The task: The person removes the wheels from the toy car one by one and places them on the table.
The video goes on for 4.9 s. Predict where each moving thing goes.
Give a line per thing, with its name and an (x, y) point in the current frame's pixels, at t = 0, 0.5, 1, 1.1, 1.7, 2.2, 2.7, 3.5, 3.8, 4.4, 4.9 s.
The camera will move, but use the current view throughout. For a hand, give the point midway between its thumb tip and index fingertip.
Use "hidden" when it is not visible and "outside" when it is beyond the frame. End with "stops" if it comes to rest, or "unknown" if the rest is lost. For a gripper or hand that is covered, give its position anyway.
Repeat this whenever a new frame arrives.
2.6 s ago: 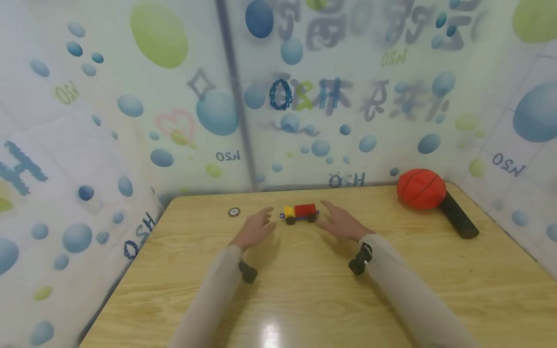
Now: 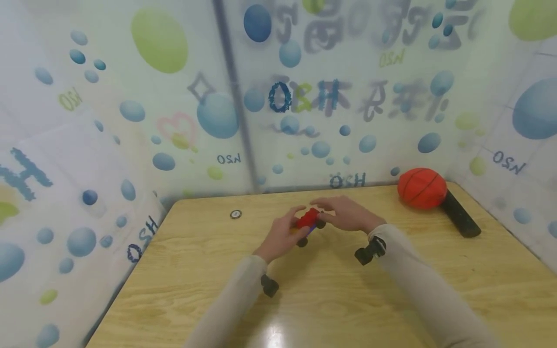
red, yellow and blue toy truck: (306, 221) (304, 223) (305, 226) (304, 226) (299, 228) (294, 225) stops
black toy wheel: (320, 224) (314, 210) (313, 212) (311, 213) (309, 216) (316, 205) (319, 209) (333, 210) stops
black toy wheel: (302, 242) (302, 237) (307, 240) (306, 241) (302, 238) (296, 238) (292, 239) (292, 240) (289, 238) (294, 239) (296, 240)
left hand: (304, 218) (300, 212) (304, 214) (305, 214) (298, 215) (294, 213) (291, 214) stops
right hand: (309, 211) (308, 210) (304, 214) (303, 215) (301, 218) (308, 206) (317, 210) (329, 208) (330, 207) (334, 199) (324, 204)

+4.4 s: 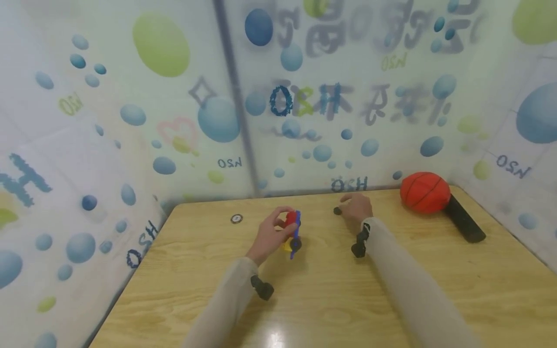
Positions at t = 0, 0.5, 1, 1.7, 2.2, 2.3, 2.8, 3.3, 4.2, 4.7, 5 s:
black toy wheel: (296, 245) (298, 245) (303, 245) (302, 240) (302, 241) (301, 241) (302, 242) (307, 236) (345, 224) (349, 215) (349, 213)
right hand: (336, 203) (326, 208) (308, 228) (295, 243) (293, 246) (292, 246) (292, 247) (300, 237) (340, 222) (346, 214) (347, 212)

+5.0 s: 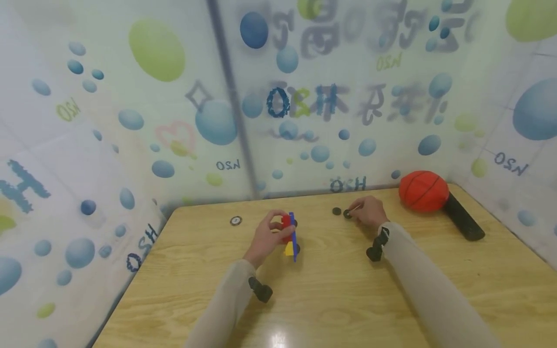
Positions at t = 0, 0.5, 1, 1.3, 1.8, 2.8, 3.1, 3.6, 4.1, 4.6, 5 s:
black toy wheel: (298, 248) (298, 247) (297, 247) (297, 248) (297, 248) hidden hidden hidden hidden (300, 243) (302, 235)
black toy wheel: (295, 223) (296, 222) (295, 221) (295, 222) (295, 222) hidden hidden hidden hidden (293, 243) (296, 251)
right hand: (346, 212) (347, 209) (347, 208) (346, 213) (344, 211) (311, 223) (300, 232) (291, 243) (290, 240) (291, 233) (294, 225)

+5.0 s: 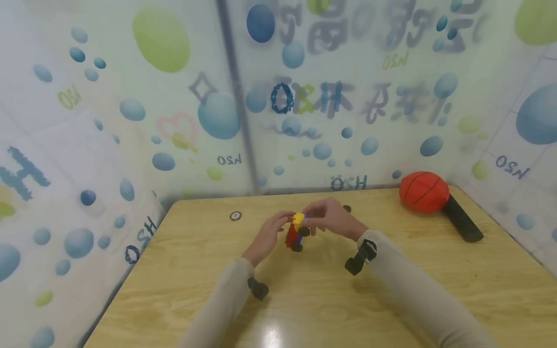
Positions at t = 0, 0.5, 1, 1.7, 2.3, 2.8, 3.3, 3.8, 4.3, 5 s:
black toy wheel: (304, 232) (305, 224) (302, 218) (304, 217) (305, 223) (311, 213) (319, 211) (337, 211) (351, 208) (358, 207)
left hand: (287, 216) (299, 219) (297, 217) (298, 220) (301, 224) (294, 219) stops
right hand: (295, 221) (298, 218) (295, 210) (293, 221) (297, 227) (303, 215) (313, 212) (331, 212) (348, 208) (354, 208)

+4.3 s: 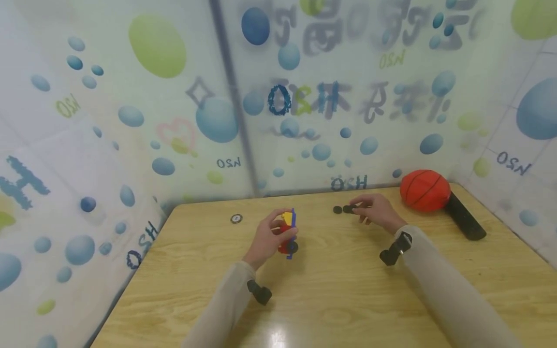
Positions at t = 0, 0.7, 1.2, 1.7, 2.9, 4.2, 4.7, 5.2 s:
right hand: (348, 208) (354, 208) (355, 211) (353, 209) (314, 218) (290, 245) (289, 247) (287, 249)

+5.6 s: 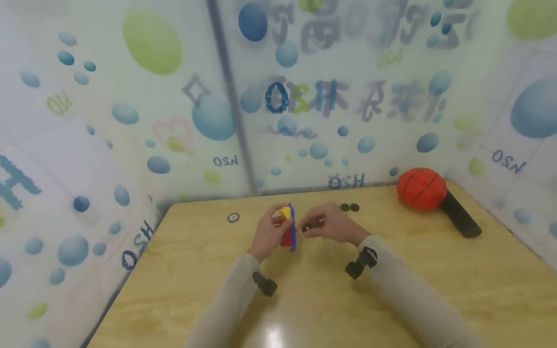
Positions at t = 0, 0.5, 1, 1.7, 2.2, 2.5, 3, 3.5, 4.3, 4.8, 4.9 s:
red, yellow and blue toy truck: (288, 227) (285, 229) (285, 231) (286, 235) (286, 234) (286, 234) (286, 235) (287, 236) (291, 239) stops
black toy wheel: (306, 228) (326, 214) (354, 204) (365, 204) stops
left hand: (286, 214) (285, 214) (286, 218) (287, 222) (287, 222) (287, 221) (287, 221) (287, 223) (292, 229) stops
right hand: (295, 234) (320, 214) (349, 205) (361, 206) (360, 208) (359, 206) (359, 206) (354, 192) (302, 218) (295, 231) (295, 232)

